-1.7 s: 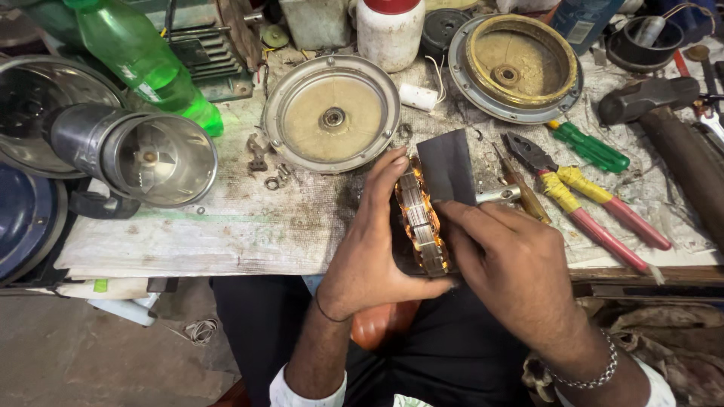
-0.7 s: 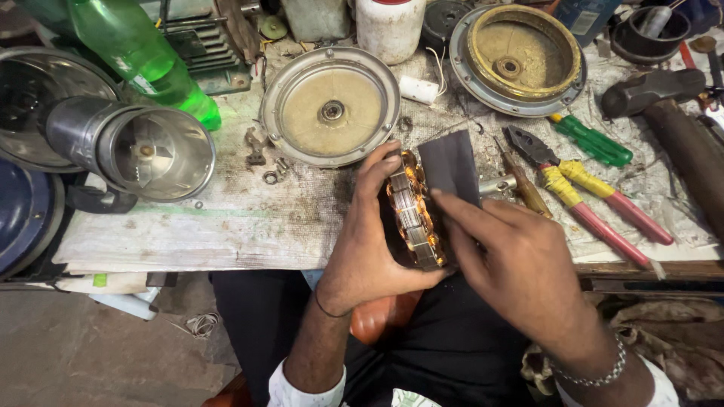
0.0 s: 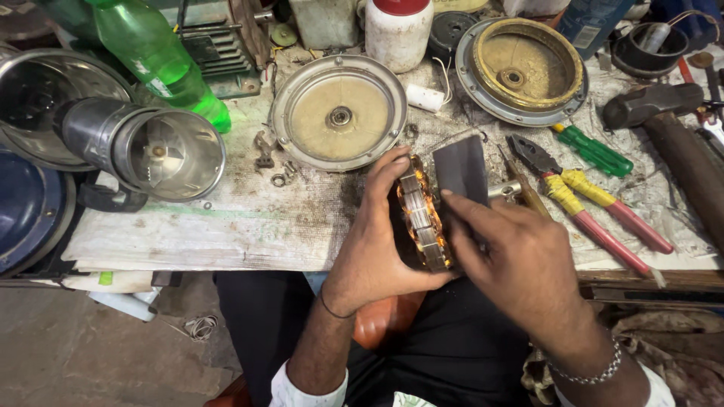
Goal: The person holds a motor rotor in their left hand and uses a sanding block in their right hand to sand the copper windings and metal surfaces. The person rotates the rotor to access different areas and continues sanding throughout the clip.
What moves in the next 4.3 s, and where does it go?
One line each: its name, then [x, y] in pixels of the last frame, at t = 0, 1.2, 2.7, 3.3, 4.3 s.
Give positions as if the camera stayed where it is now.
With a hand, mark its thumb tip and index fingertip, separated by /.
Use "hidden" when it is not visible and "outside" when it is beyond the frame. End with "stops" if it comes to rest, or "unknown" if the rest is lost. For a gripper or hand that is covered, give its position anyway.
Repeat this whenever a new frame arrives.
dark gray sanding block: [463, 181] [667, 134] [476, 195] [482, 203] [468, 203]
right hand: [459, 231]/[453, 194] [631, 195]/[649, 165] [473, 239]/[472, 214] [477, 245]/[478, 221] [470, 245]/[468, 225]

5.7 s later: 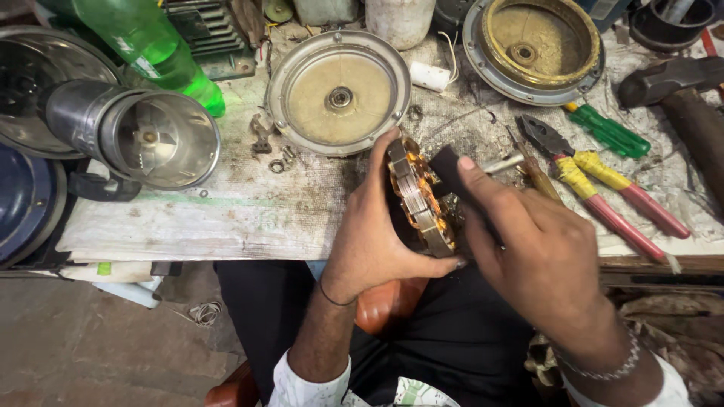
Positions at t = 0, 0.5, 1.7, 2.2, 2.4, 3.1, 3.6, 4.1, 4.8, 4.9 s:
motor rotor with copper windings: [421, 197] [419, 190] [441, 175] [422, 103] [413, 105] [367, 138] [384, 155] [351, 166] stops
dark gray sanding block: [457, 179] [576, 168] [659, 124] [691, 125] [695, 124] [561, 140] stops
bunch of yellow wire scraps: hidden hidden hidden hidden hidden [447, 168] [447, 168] [447, 168] [444, 184] [446, 184]
left hand: [460, 262]/[393, 126] [459, 261]/[363, 124] [453, 252]/[445, 97] [422, 172]/[446, 32] [411, 179]/[429, 48] [374, 219]/[363, 47] [400, 228]/[365, 82] [393, 224]/[310, 102] [381, 229]/[306, 112] [382, 229]/[308, 112]
right hand: [470, 210]/[465, 157] [550, 188]/[604, 115] [618, 170]/[685, 112] [645, 174]/[687, 144] [650, 164]/[715, 138] [480, 198]/[512, 126] [496, 187]/[524, 117] [447, 196]/[468, 139] [465, 194]/[452, 172] [474, 187]/[456, 168]

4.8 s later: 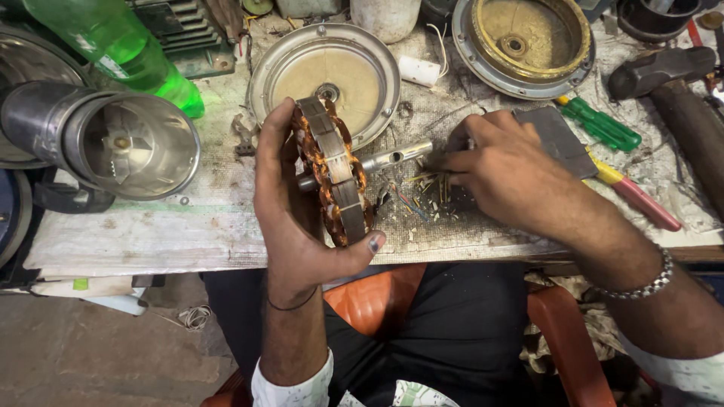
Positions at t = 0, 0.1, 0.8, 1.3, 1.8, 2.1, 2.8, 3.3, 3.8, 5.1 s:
bunch of yellow wire scraps: [436, 181] [437, 180] [447, 180] [441, 183] [444, 189] [446, 194] [443, 197] [439, 202] [439, 199] [443, 193]
left hand: [373, 231]/[291, 111] [375, 232]/[293, 111] [376, 234]/[303, 113] [380, 234]/[309, 113] stops
right hand: [456, 189]/[442, 167] [465, 182]/[446, 163] [478, 172]/[457, 158] [464, 196]/[473, 178] [485, 172]/[428, 166] [477, 185]/[434, 179] [480, 189]/[427, 186] [459, 210]/[442, 189] [453, 237]/[435, 180] [482, 158]/[463, 135]

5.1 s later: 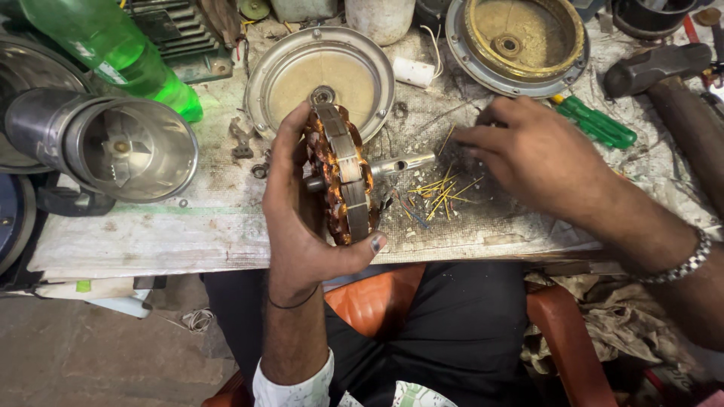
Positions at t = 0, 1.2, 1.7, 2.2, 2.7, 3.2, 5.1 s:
motor rotor with copper windings: [343, 173] [344, 172] [347, 172] [347, 174] [346, 173] [349, 173] [412, 201]
bunch of yellow wire scraps: [442, 193] [437, 198] [431, 205] [432, 208] [435, 206] [461, 182] [402, 43]
left hand: [377, 235]/[307, 115] [378, 235]/[307, 116] [380, 234]/[310, 115] [380, 235]/[311, 116] [378, 235]/[311, 113] [377, 234]/[314, 115] [433, 261]/[390, 148]
right hand: [480, 157]/[461, 135] [470, 202]/[439, 180] [453, 215]/[431, 192] [449, 222]/[429, 199] [465, 203]/[448, 183] [489, 181]/[468, 170] [509, 13]/[524, 27]

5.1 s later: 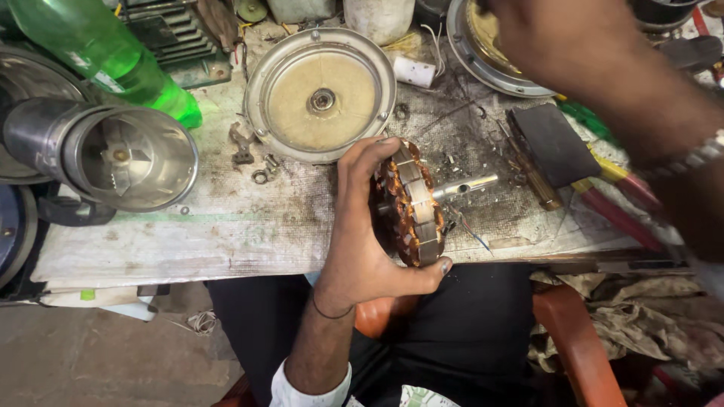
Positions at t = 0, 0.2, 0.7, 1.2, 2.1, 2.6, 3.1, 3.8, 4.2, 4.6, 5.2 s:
motor rotor with copper windings: [415, 203] [416, 204] [416, 200] [403, 197] [401, 197] [403, 201] [403, 202] [389, 204] [397, 203] [393, 205] [397, 210]
dark gray sanding block: [554, 144] [554, 144] [554, 136] [528, 166] [502, 172] [513, 164] [517, 166] [529, 186] [538, 193] [547, 170] [510, 187]
left hand: [438, 263]/[391, 150] [443, 263]/[391, 155] [444, 258]/[390, 147] [433, 253]/[370, 140] [441, 251]/[365, 146] [440, 253]/[364, 150] [445, 252]/[371, 161] [437, 249]/[358, 144] [443, 257]/[363, 141] [442, 256]/[363, 145] [442, 257]/[367, 149]
right hand: [511, 9]/[526, 23] [559, 75]/[574, 76] [540, 150]/[558, 106] [532, 174]/[519, 133] [487, 181]/[488, 158] [486, 178]/[487, 160] [491, 170]/[493, 149] [517, 180]/[527, 197] [517, 186]/[530, 209] [517, 170]/[534, 148] [481, 174]/[493, 156]

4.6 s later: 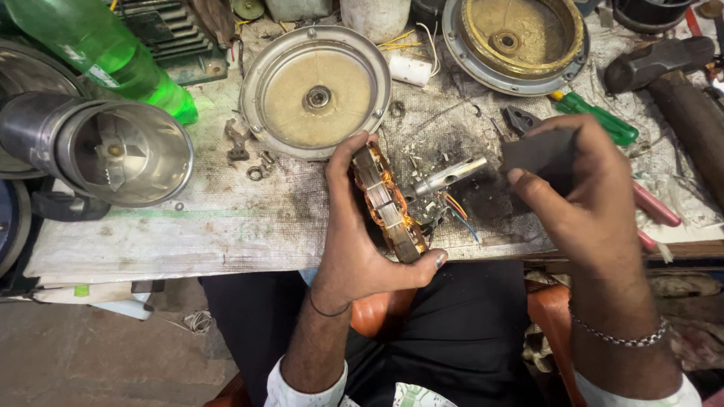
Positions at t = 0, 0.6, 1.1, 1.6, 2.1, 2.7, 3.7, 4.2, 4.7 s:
dark gray sanding block: [540, 167] [504, 185] [505, 187] [492, 189] stops
right hand: [512, 169]/[530, 147] [476, 173]/[489, 155] [480, 172]/[491, 154] [470, 176]/[481, 158] [468, 176]/[482, 153] [469, 177]/[482, 155] [474, 175]/[487, 151] [476, 172]/[488, 147] [470, 176]/[489, 130]

